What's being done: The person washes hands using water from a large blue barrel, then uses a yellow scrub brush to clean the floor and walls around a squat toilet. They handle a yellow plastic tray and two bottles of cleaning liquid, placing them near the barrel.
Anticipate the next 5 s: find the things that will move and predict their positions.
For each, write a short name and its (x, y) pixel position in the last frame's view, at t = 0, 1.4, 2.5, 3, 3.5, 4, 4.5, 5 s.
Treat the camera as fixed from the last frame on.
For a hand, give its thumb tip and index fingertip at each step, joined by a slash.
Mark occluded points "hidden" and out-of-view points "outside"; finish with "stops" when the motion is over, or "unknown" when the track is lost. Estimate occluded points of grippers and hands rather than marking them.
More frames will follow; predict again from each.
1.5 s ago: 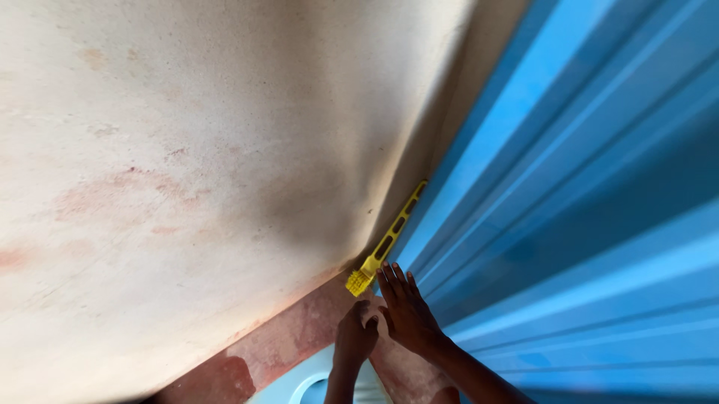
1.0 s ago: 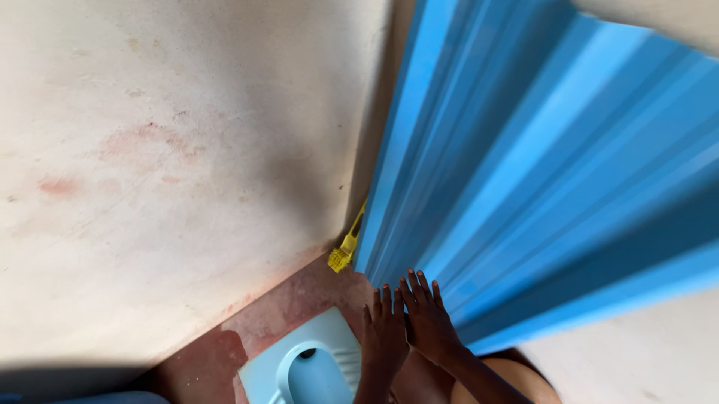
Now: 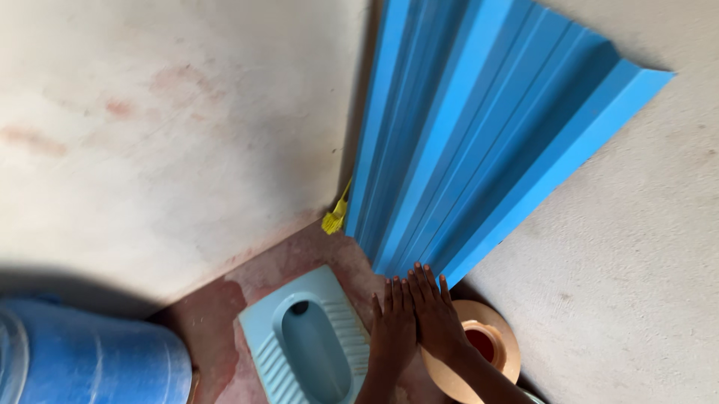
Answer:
left hand: (414, 320)/(405, 284) outside outside outside outside outside outside outside
right hand: (413, 313)/(409, 275) outside outside outside outside outside outside outside

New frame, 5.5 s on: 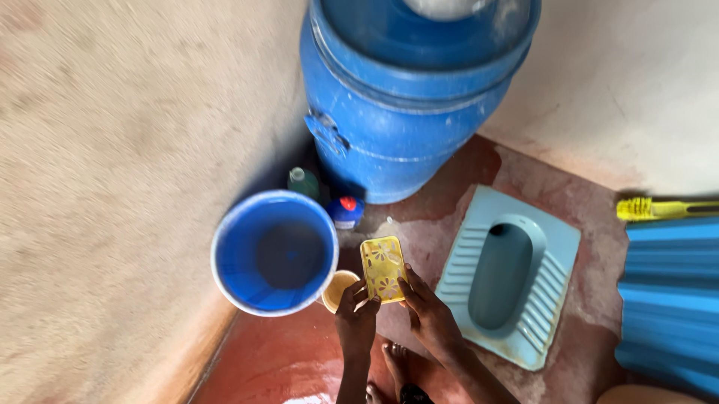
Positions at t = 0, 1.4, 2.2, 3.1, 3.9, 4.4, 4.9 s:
yellow plastic soap tray: (383, 269) (389, 304) (388, 284) (374, 254) (354, 245) stops
left hand: (374, 297)/(364, 282) (384, 330)/(377, 319) (385, 309)/(375, 300) (396, 291)/(375, 274) (399, 292)/(381, 279) (376, 346)/(366, 337) (372, 295)/(359, 282)
right hand: (405, 305)/(399, 279) (408, 330)/(401, 314) (408, 310)/(399, 295) (394, 266)/(393, 257) (383, 269)/(382, 256) (398, 317)/(393, 315) (380, 266)/(379, 259)

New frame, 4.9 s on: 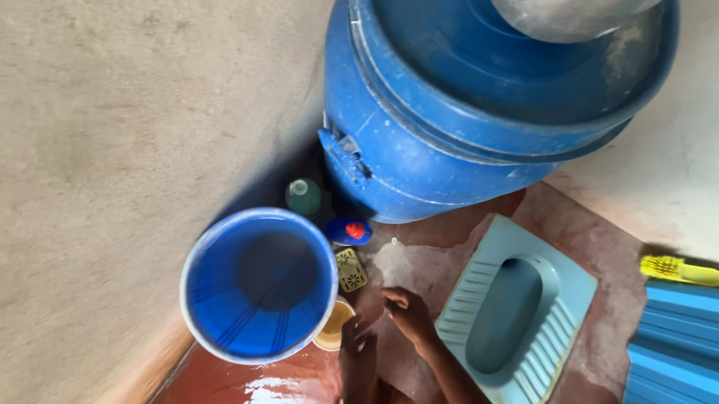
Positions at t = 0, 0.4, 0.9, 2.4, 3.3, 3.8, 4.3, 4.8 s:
blue cleaner bottle with red cap: (349, 232) (349, 232) (361, 234) (455, 261) (523, 180) (532, 151) (528, 153) (525, 157)
left hand: (370, 335)/(357, 317) (374, 260)/(352, 237) (376, 245)/(359, 223) (468, 284)/(466, 254) (532, 193)/(528, 176) (542, 162)/(535, 143) (532, 178)/(515, 156) (515, 201)/(501, 192)
right hand: (385, 303)/(384, 293) (379, 262)/(386, 229) (372, 245)/(371, 217) (465, 274)/(476, 254) (530, 188)/(538, 175) (538, 161)/(543, 148) (533, 170)/(545, 156) (511, 199)/(519, 184)

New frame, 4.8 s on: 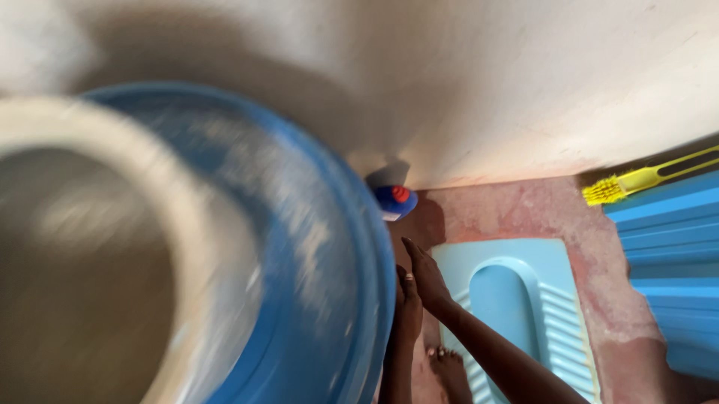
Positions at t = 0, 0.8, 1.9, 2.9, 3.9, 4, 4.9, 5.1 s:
clear bottle of green liquid: outside outside outside outside (447, 287) (446, 268) (433, 209) (432, 208)
left hand: (409, 274)/(394, 261) outside outside outside (446, 306)/(440, 276) (447, 289)/(441, 258) (434, 232)/(427, 197) (438, 231)/(427, 197)
right hand: (408, 262)/(406, 237) outside/(296, 392) outside outside (449, 295)/(445, 268) (448, 277)/(446, 249) (436, 215)/(436, 192) (435, 214)/(435, 193)

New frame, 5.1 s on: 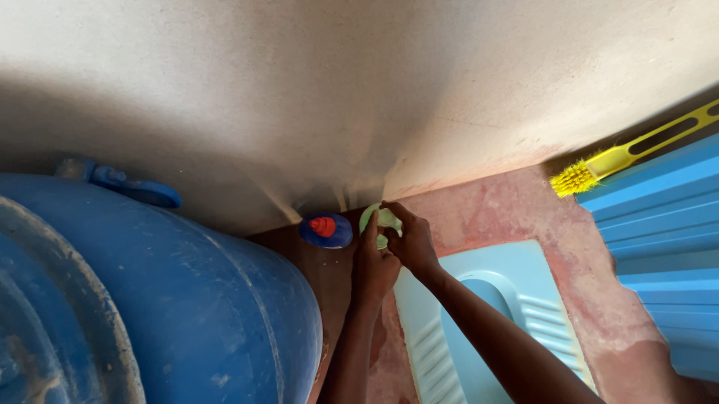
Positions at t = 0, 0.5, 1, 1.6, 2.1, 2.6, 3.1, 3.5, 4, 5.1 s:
clear bottle of green liquid: (381, 224) (381, 221) (405, 248) stops
left hand: (392, 250)/(375, 210) (389, 270)/(366, 220) (395, 291)/(369, 238) (427, 380)/(402, 304) outside outside outside unknown
right hand: (387, 229)/(385, 204) (382, 228)/(392, 191) (396, 241)/(411, 198) (425, 349)/(421, 283) outside outside outside unknown

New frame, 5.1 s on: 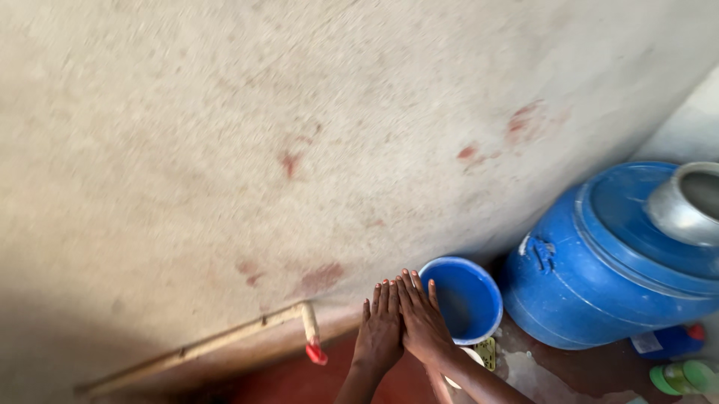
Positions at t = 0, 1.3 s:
left hand: (397, 324)/(393, 284) (298, 384)/(286, 343)
right hand: (406, 318)/(400, 279) (303, 375)/(292, 336)

